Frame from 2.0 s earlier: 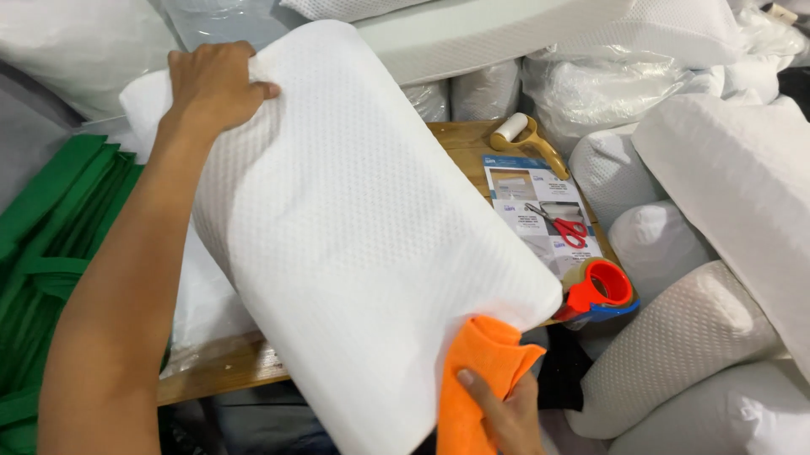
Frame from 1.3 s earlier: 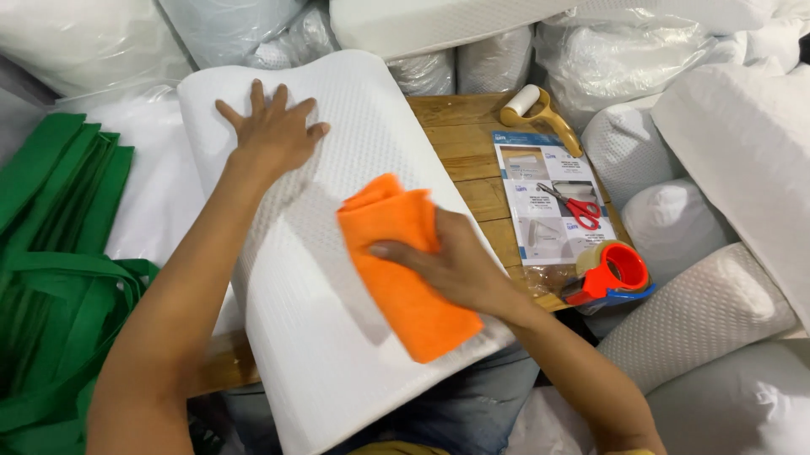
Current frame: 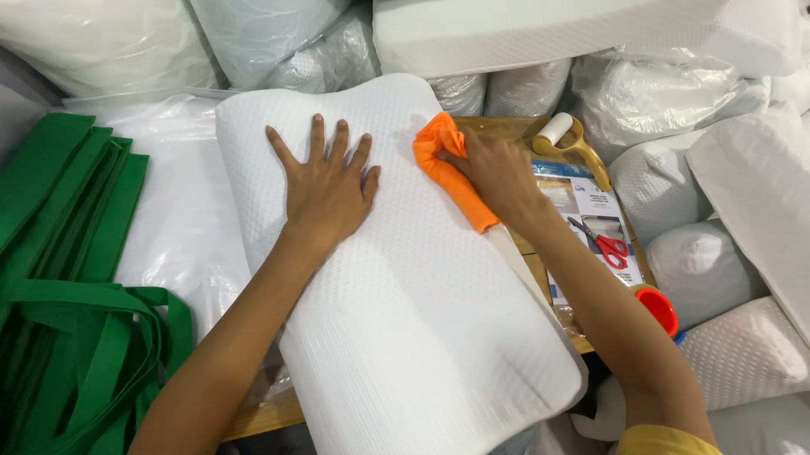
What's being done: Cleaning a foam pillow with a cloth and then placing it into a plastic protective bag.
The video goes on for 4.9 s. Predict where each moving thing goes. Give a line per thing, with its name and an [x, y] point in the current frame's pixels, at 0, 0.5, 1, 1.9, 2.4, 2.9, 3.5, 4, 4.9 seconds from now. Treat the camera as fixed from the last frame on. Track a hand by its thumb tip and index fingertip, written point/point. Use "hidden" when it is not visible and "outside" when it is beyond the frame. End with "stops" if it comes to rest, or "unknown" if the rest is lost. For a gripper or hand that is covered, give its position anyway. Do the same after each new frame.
white contoured foam pillow: [386, 265] [385, 260] [398, 263] [446, 316] [462, 291] [394, 245] [371, 238] [371, 246] [345, 240]
orange cloth: [452, 171] [440, 85] [519, 276] [550, 279] [492, 414] [450, 404] [563, 277] [402, 247] [419, 168]
left hand: [378, 170]/[367, 144] [374, 168]/[365, 137] [378, 164]/[365, 135] [325, 262]/[279, 288] [378, 151]/[341, 95] [423, 169]/[403, 126] [413, 176]/[402, 130] [376, 147]/[384, 131] [372, 148]/[375, 137]
right hand: [446, 160]/[467, 146] [449, 83]/[435, 72] [563, 297]/[511, 276] [537, 272]/[533, 248] [469, 412]/[480, 369] [433, 393]/[432, 339] [565, 268]/[584, 267] [416, 239]/[421, 220] [434, 170]/[434, 147]

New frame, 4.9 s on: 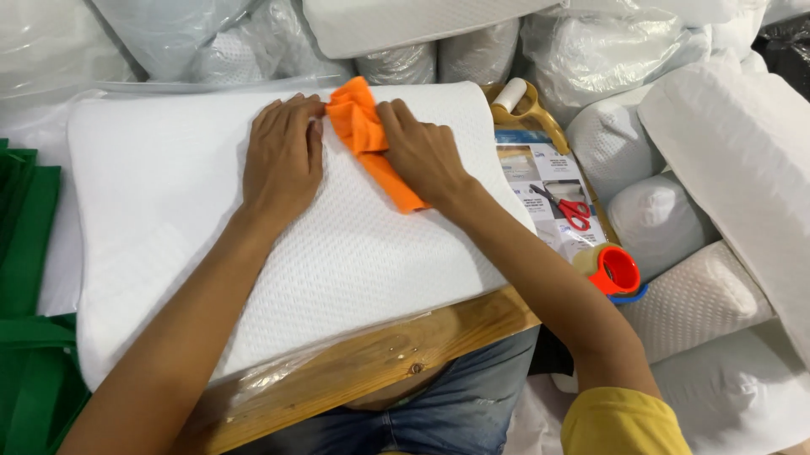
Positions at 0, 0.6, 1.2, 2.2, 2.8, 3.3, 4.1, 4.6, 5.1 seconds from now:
white contoured foam pillow: [297, 227] [302, 223] [316, 219] [373, 239] [321, 227] [303, 229] [341, 224] [336, 226] [330, 247]
orange cloth: [373, 143] [531, 84] [451, 92] [583, 98] [590, 74] [528, 218] [537, 181] [538, 202] [536, 428]
left hand: [318, 125]/[319, 113] [314, 125]/[325, 110] [313, 126]/[326, 112] [573, 92]/[533, 72] [481, 102]/[471, 88] [474, 109]/[461, 95] [135, 137]/[81, 108] [151, 182]/[87, 201] [196, 4]/outside
right hand: [389, 143]/[386, 119] [541, 64]/[554, 65] [481, 74]/[471, 74] [595, 59]/[608, 78] [569, 89]/[596, 66] [548, 249]/[533, 215] [533, 149]/[528, 151] [504, 196]/[521, 169] [492, 447]/[515, 427]

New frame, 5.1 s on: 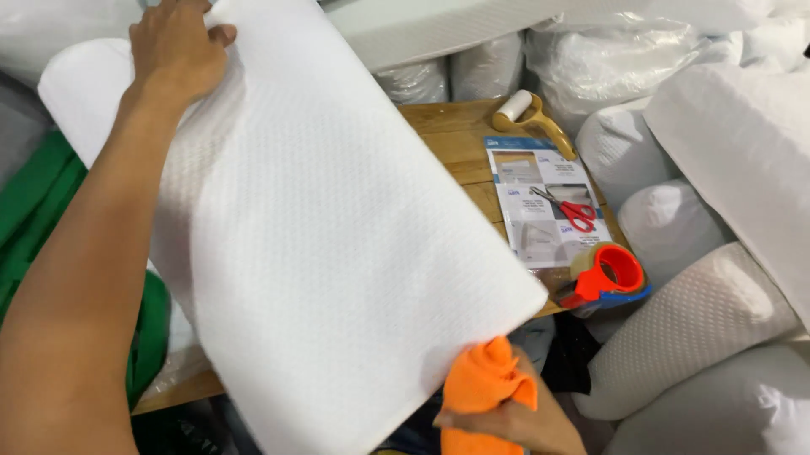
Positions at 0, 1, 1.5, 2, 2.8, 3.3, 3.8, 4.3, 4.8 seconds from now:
white contoured foam pillow: [316, 221] [343, 258] [332, 245] [344, 245] [328, 258] [339, 279] [315, 247] [357, 181] [342, 206]
orange cloth: [487, 394] [369, 107] [472, 299] [384, 111] [571, 347] [483, 280] [479, 335] [370, 318] [384, 267]
left hand: [223, 29]/[212, 17] [343, 108]/[351, 91] [347, 107]/[358, 95] [352, 106]/[358, 98] [302, 69]/[308, 61] [236, 228]/[171, 275] [289, 157]/[226, 130] unknown
right hand: [443, 409]/[467, 392] [374, 116]/[373, 88] [480, 303]/[457, 298] [396, 131]/[385, 105] [562, 320]/[579, 332] [453, 260]/[472, 244] [442, 325]/[461, 286] [348, 339]/[364, 306] [354, 303]/[378, 250]

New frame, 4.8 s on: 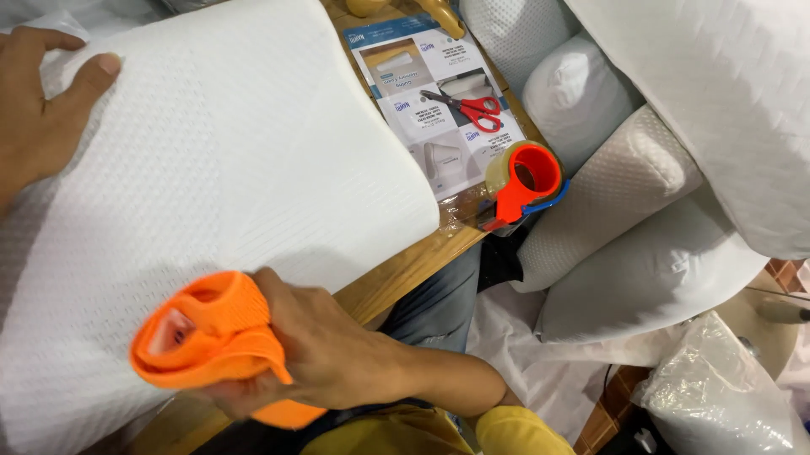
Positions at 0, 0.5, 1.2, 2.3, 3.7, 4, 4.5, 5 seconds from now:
white contoured foam pillow: [177, 190] [118, 242] [115, 241] [122, 241] [169, 210] [144, 218] outside [84, 144]
orange cloth: [221, 344] [319, 190] [203, 271] [380, 143] [370, 95] stops
left hand: [106, 59]/[73, 42] [107, 73]/[78, 57] [97, 69]/[68, 57] [210, 112]/[209, 69] outside outside outside outside
right hand: [203, 402]/[213, 303] [327, 170]/[358, 158] [210, 254]/[252, 224] [435, 171]/[373, 127] [371, 66]/[399, 88] [302, 122]/[341, 111] [397, 1]/[411, 6] [397, 56]/[412, 27]

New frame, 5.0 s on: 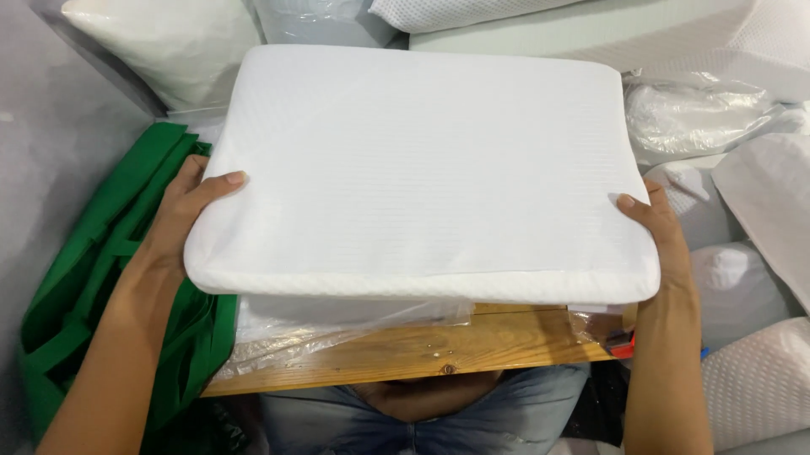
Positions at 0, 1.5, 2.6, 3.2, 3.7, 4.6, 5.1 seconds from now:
white contoured foam pillow: [428, 177] [430, 203] [412, 327] [438, 367] [438, 332] [437, 316] [432, 317]
clear plastic bag: [335, 322] [335, 322] [335, 322] [335, 322] [305, 205] hidden hidden
left hand: [230, 173]/[216, 178] [176, 167]/[207, 152] [373, 162]/[391, 149] [447, 211]/[456, 202] [300, 138]/[288, 118] unknown
right hand: [623, 197]/[632, 186] [665, 205]/[647, 203] outside/[643, 439] [455, 187]/[465, 194] [441, 196]/[460, 206] [457, 153]/[482, 177] [409, 136]/[454, 72]

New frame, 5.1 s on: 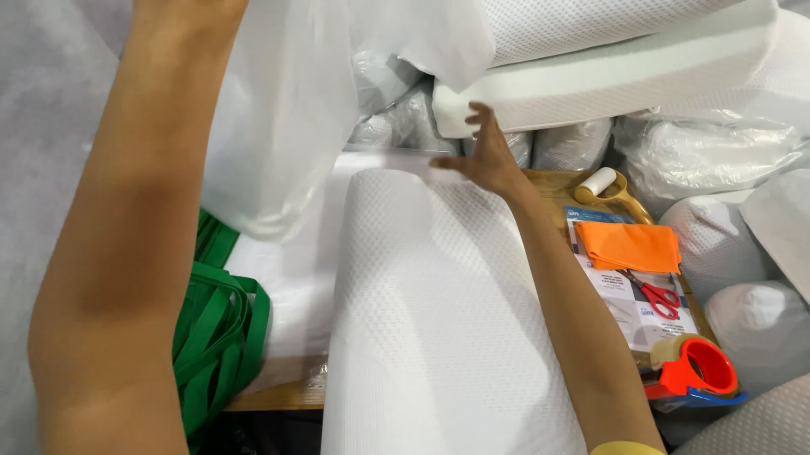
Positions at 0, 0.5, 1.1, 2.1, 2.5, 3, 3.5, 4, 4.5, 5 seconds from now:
white contoured foam pillow: [449, 335] [449, 335] [449, 335] [449, 335] [449, 335] [449, 335] [449, 335] [449, 335] [473, 364] [458, 367]
clear plastic bag: hidden [323, 145] [385, 243] [369, 185] [353, 221] [372, 199] [360, 223] [374, 202] [355, 201] [326, 185]
right hand: [432, 168]/[475, 111] [506, 111]/[519, 100] [457, 148]/[460, 157] [574, 156]/[582, 132] [508, 243]/[521, 211] [536, 340]/[559, 320] [540, 314]/[551, 313] [535, 239]/[554, 238] [522, 280]/[564, 259] [521, 300]/[535, 271]

